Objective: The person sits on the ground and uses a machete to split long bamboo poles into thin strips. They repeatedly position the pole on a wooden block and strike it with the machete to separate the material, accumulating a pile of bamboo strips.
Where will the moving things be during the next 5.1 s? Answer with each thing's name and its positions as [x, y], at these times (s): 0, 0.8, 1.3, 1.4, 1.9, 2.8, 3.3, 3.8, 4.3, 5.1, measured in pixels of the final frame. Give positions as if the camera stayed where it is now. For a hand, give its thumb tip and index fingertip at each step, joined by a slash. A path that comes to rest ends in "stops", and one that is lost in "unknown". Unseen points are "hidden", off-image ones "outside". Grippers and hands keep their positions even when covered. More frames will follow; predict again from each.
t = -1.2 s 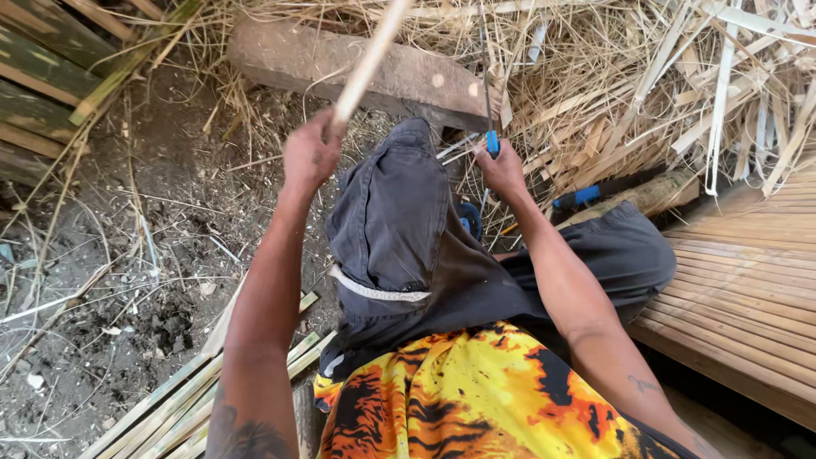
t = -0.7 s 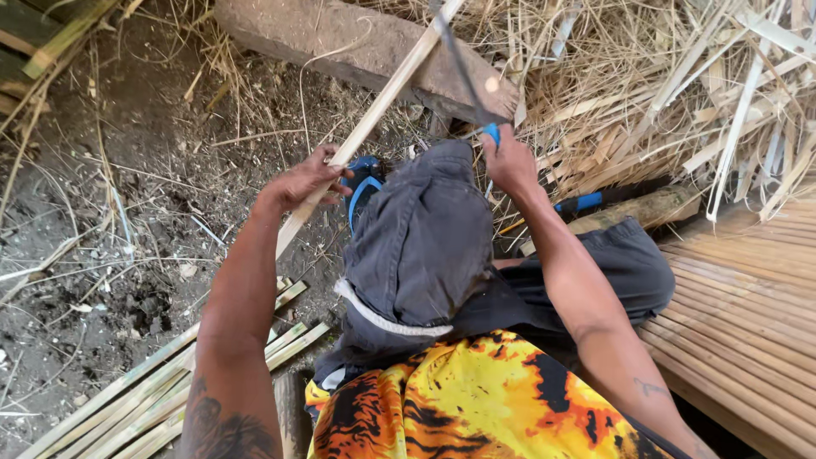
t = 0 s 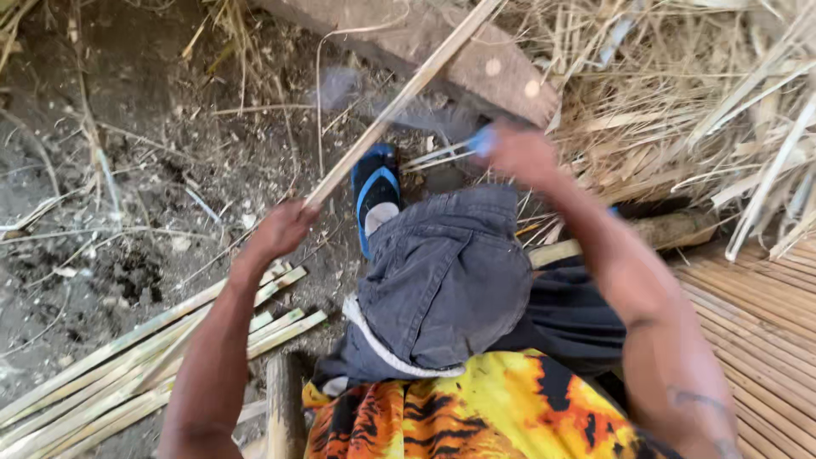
blue-handled machete: [427, 119] [492, 64] [614, 43] [531, 59] [498, 70] [507, 69] [557, 60] [539, 74] [545, 69] [558, 71]
long pale bamboo strip: [351, 159] [331, 183] [314, 195] [328, 188] [340, 183] [358, 170] [333, 176] [306, 165] [315, 186] [303, 199]
left hand: [312, 208]/[306, 219] [322, 198]/[312, 206] [302, 216]/[287, 209] [329, 201]/[312, 191] [323, 201]/[313, 206] [344, 188]/[339, 190] [262, 260]/[255, 254] [413, 97]/[408, 101] [301, 211]/[302, 204] [245, 270]/[244, 260]
right hand: [501, 137]/[517, 132] [498, 123]/[517, 120] [601, 76]/[614, 93] [536, 112]/[554, 116] [508, 123]/[526, 124] [517, 118]/[538, 116] [543, 109]/[555, 122] [538, 107]/[549, 117] [546, 111]/[564, 119] [563, 123]/[573, 126]

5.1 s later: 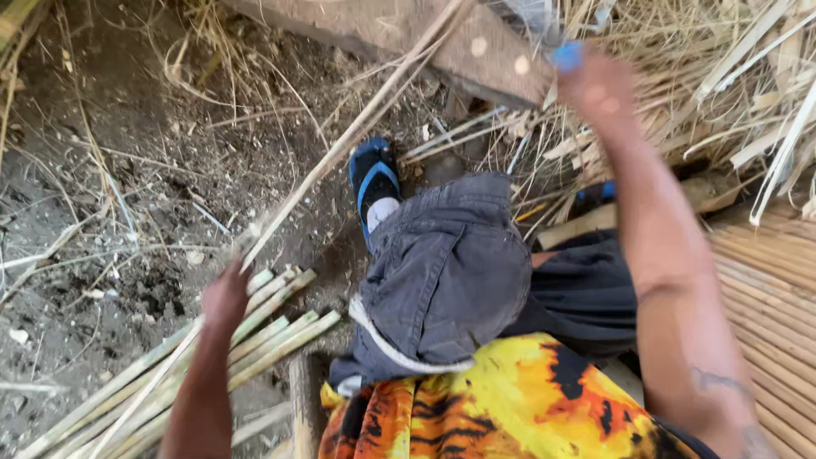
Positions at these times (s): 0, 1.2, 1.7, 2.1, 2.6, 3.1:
blue-handled machete: [546, 23] [591, 12] [540, 19] [458, 64] [521, 44] [576, 31]
long pale bamboo strip: [300, 194] [314, 203] [325, 183] [322, 181] [324, 197] [332, 184]
left hand: [252, 271]/[250, 262] [306, 218]/[294, 218] [306, 204]/[302, 205] [271, 245]/[271, 239] [403, 129]/[392, 92] [321, 201]/[319, 198]
right hand: [556, 81]/[569, 83] [566, 59]/[573, 74] [541, 79]/[561, 88] [508, 108]/[520, 114] [520, 104]/[545, 97] [563, 64]/[582, 69]

